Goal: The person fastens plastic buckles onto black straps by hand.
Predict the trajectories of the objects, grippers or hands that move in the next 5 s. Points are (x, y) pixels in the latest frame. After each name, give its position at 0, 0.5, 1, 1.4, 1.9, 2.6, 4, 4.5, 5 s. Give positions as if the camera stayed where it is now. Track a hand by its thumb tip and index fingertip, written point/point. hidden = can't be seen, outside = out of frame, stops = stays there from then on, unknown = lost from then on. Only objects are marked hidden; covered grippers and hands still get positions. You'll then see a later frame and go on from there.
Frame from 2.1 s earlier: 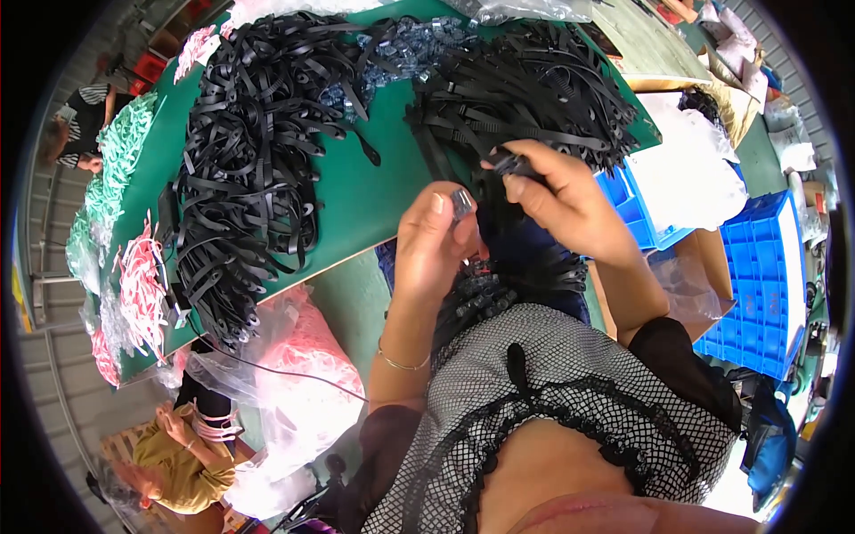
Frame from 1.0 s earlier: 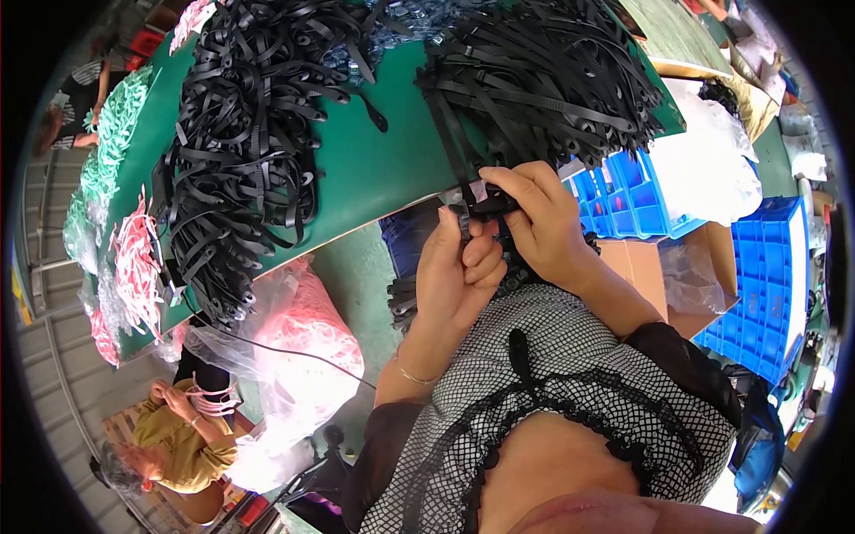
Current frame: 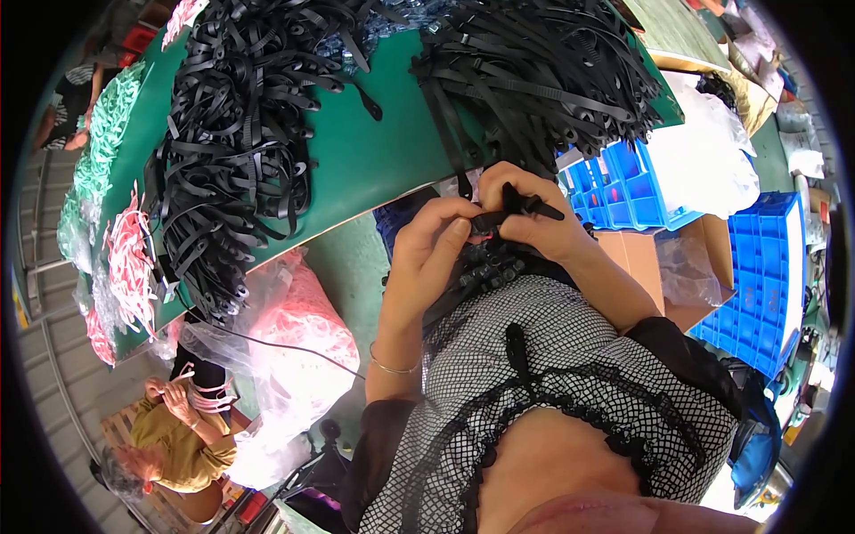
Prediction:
black strap: (510, 210) (513, 229) (516, 228) (515, 227) (513, 231) (523, 242) (508, 224) (512, 265) (499, 258)
translucent plastic buckle: (477, 223) (478, 234) (478, 232) (473, 235) (477, 238) (483, 259) hidden hidden hidden
translucent plastic buckle: hidden hidden hidden hidden hidden hidden (431, 207) (455, 223) (458, 225)
left hand: (466, 220)/(473, 212) (461, 240)/(459, 240) (466, 236)/(472, 238) (466, 243)/(458, 241) (478, 252)/(469, 244) (465, 259)/(477, 265) (415, 215)/(442, 215) (432, 220)/(466, 241) (437, 226)/(468, 241)
right hand: (497, 228)/(496, 215) (481, 254)/(478, 223) (485, 240)/(483, 218) (488, 227)/(494, 221) (486, 242)/(496, 239) (493, 267)/(495, 259) (481, 224)/(462, 218) (484, 234)/(470, 206) (487, 238)/(471, 210)

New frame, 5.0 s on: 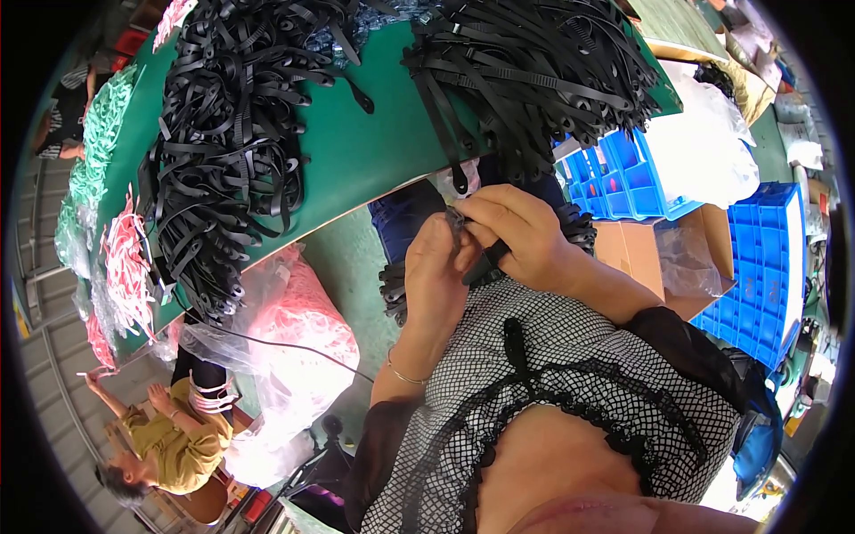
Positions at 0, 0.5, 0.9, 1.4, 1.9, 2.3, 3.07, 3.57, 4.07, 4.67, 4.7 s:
black strap: (497, 251) (494, 235) (495, 227) (516, 198) (485, 233) (483, 233) (511, 219) (496, 245) (498, 232) (503, 226) (503, 226)
translucent plastic buckle: (454, 218) (456, 213) (457, 221) (459, 228) (462, 236) (462, 239) (470, 236) (476, 251) (471, 242) stops
left hand: (433, 219)/(465, 234) (458, 226)/(460, 227) (456, 231)/(449, 228) (452, 234)/(455, 221) (439, 237)/(450, 240) (442, 243)/(448, 248) (475, 246)/(469, 243) (455, 251)/(477, 256) (458, 245)/(475, 243) (453, 249)/(468, 252) (453, 248)/(468, 252)
right hand: (484, 231)/(467, 202) (483, 228)/(478, 213) (480, 223)/(482, 225) (486, 198)/(475, 220) (469, 257)/(463, 231) (469, 250)/(460, 229) (474, 230)/(484, 237) (502, 235)/(507, 252) (477, 252)/(468, 223) (488, 251)/(484, 221) (488, 252)/(484, 221)

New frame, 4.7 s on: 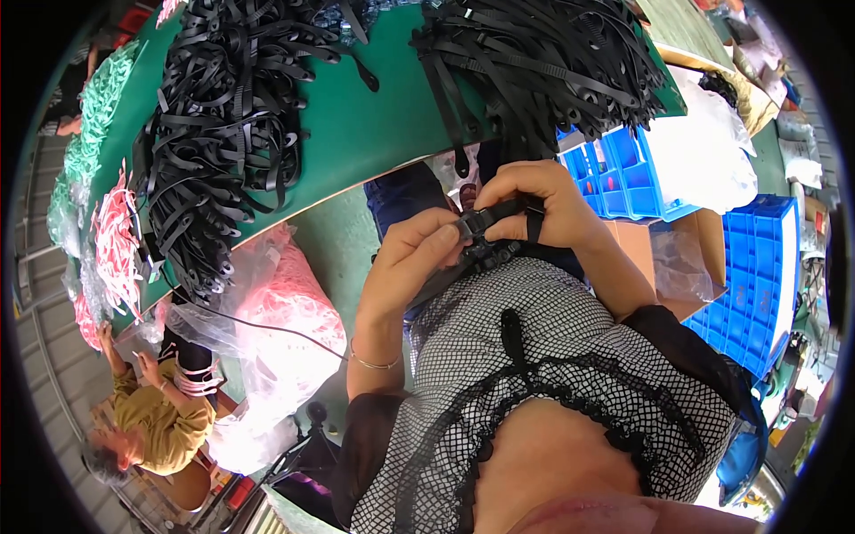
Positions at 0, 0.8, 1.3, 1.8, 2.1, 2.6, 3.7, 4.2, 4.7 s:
black strap: (505, 211) (500, 250) hidden hidden hidden hidden hidden hidden hidden
black strap: hidden hidden (458, 49) (463, 17) (527, 41) (567, 68) (563, 133) (525, 160) (506, 172)
translucent plastic buckle: hidden hidden hidden hidden hidden hidden (407, 16) (482, 156) (463, 178)
left hand: (452, 230)/(467, 236) (424, 297)/(427, 280) (427, 233)/(423, 214) outside outside (398, 3)/outside outside (460, 153)/(481, 177) (433, 171)/(459, 200)
right hand: (489, 236)/(486, 204) (571, 240)/(569, 224) (475, 56)/(477, 39) (472, 33)/(463, 19) (525, 47)/(505, 38) (568, 81)/(546, 66) (557, 138)/(534, 118) (518, 162)/(496, 152) (505, 173)/(485, 167)

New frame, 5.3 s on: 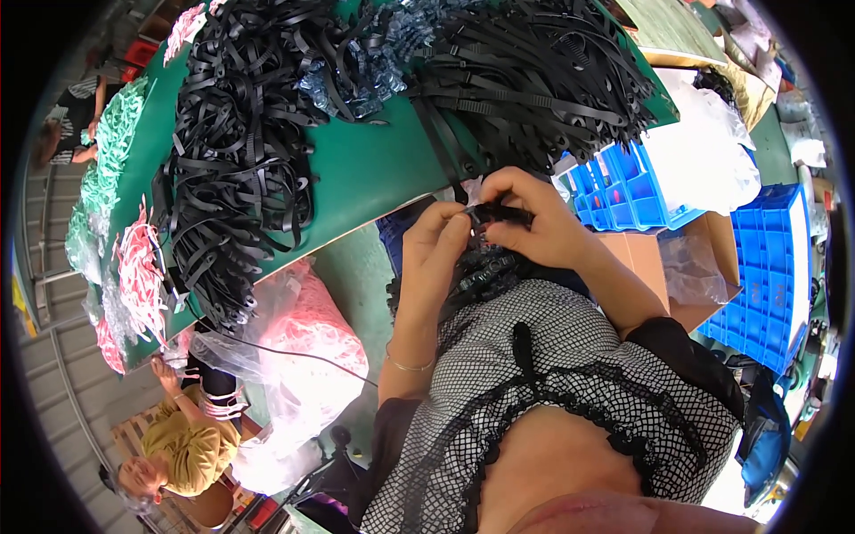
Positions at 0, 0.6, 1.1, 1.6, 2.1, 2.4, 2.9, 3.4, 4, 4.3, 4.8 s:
black strap: (505, 214) (489, 228) (490, 235) (501, 226) (510, 235) (504, 252) (494, 245) (492, 224) (479, 227) (462, 234) (468, 228)
translucent plastic buckle: (473, 215) (470, 232) (471, 237) (474, 233) (477, 263) (479, 282) (475, 251) (468, 238) hidden hidden hidden
translucent plastic buckle: hidden hidden hidden hidden hidden hidden hidden hidden (426, 210) (425, 214) (443, 230)
left hand: (460, 218)/(474, 222) (459, 231)/(465, 219) (453, 238)/(457, 241) (466, 239)/(477, 234) (486, 264)/(482, 268) (462, 276)/(472, 282) (462, 241)/(474, 253) (451, 242)/(469, 244) (429, 231)/(438, 220) (428, 224)/(444, 233) (421, 239)/(444, 265)
right hand: (491, 218)/(485, 200) (485, 231)/(480, 219) (480, 248)/(474, 230) (487, 223)/(482, 215) (482, 252)/(495, 263) (489, 260)/(502, 273) (479, 255)/(475, 237) (479, 244)/(471, 218) (479, 228)/(461, 201) (481, 230)/(478, 225) (480, 213)/(470, 225)

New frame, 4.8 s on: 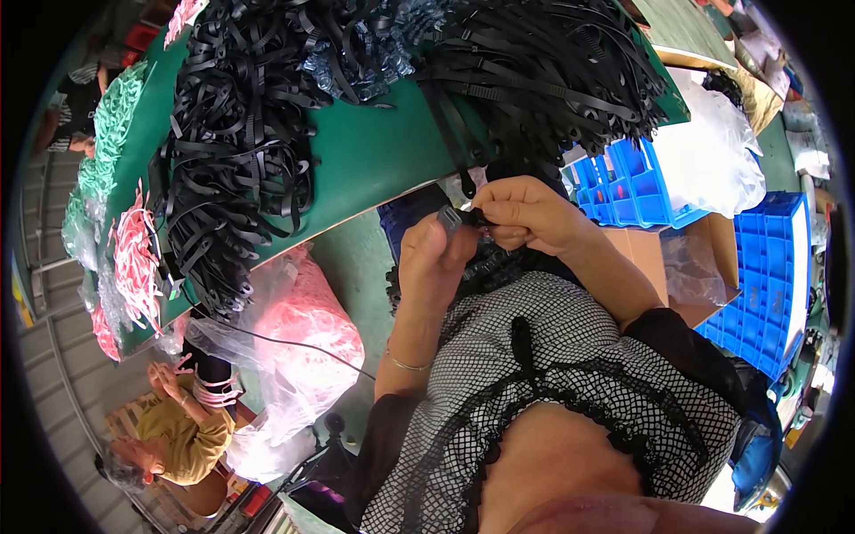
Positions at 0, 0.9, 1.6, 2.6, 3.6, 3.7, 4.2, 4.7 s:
black strap: (474, 218) (495, 215) (479, 224) (500, 220) (519, 245) (519, 244) (514, 234) (547, 235)
translucent plastic buckle: (449, 219) (463, 217) (463, 226) (471, 226) (495, 252) (495, 251) (494, 246) (512, 247)
left hand: (427, 227)/(449, 255) (460, 227)/(465, 225) (450, 229)/(455, 230) (467, 239)/(460, 225) (489, 252)/(498, 257) (489, 247)/(500, 251) (481, 249)/(498, 252) (451, 288)/(450, 271)
right hand: (488, 202)/(477, 215) (484, 210)/(485, 202) (476, 240)/(470, 219) (480, 229)/(483, 212) (501, 255)/(498, 239) (503, 257)/(492, 229) (507, 254)/(496, 230) (563, 245)/(556, 223)

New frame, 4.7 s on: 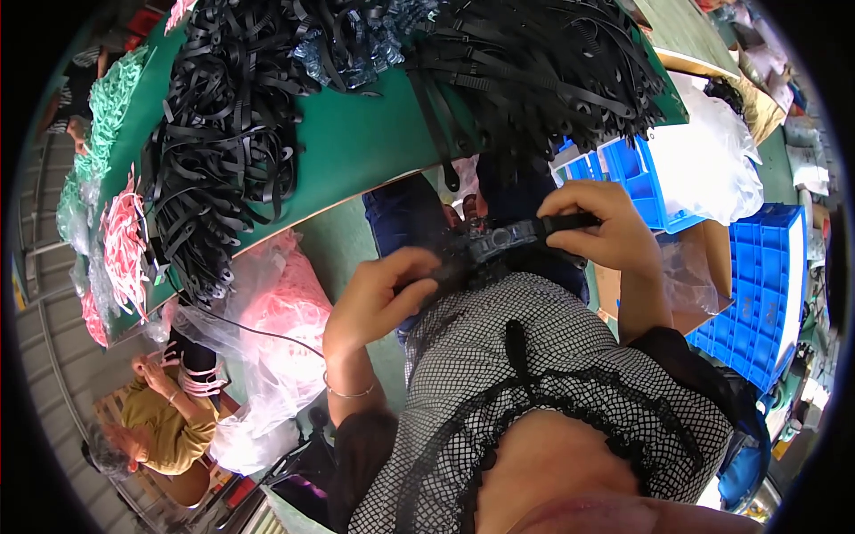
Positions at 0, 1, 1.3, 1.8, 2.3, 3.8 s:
black strap: hidden hidden hidden (447, 46) (484, 1) (516, 190)
left hand: (431, 281)/(431, 263) (427, 162)/(424, 152) (416, 102)/(413, 95) (404, 49)/(398, 43) (410, 29)/(401, 22) (492, 208)/(503, 192)
right hand: (551, 241)/(544, 217) (486, 70)/(476, 51) (457, 60)/(449, 34) (466, 59)/(466, 40) (494, 11)/(494, 5) (519, 200)/(499, 200)

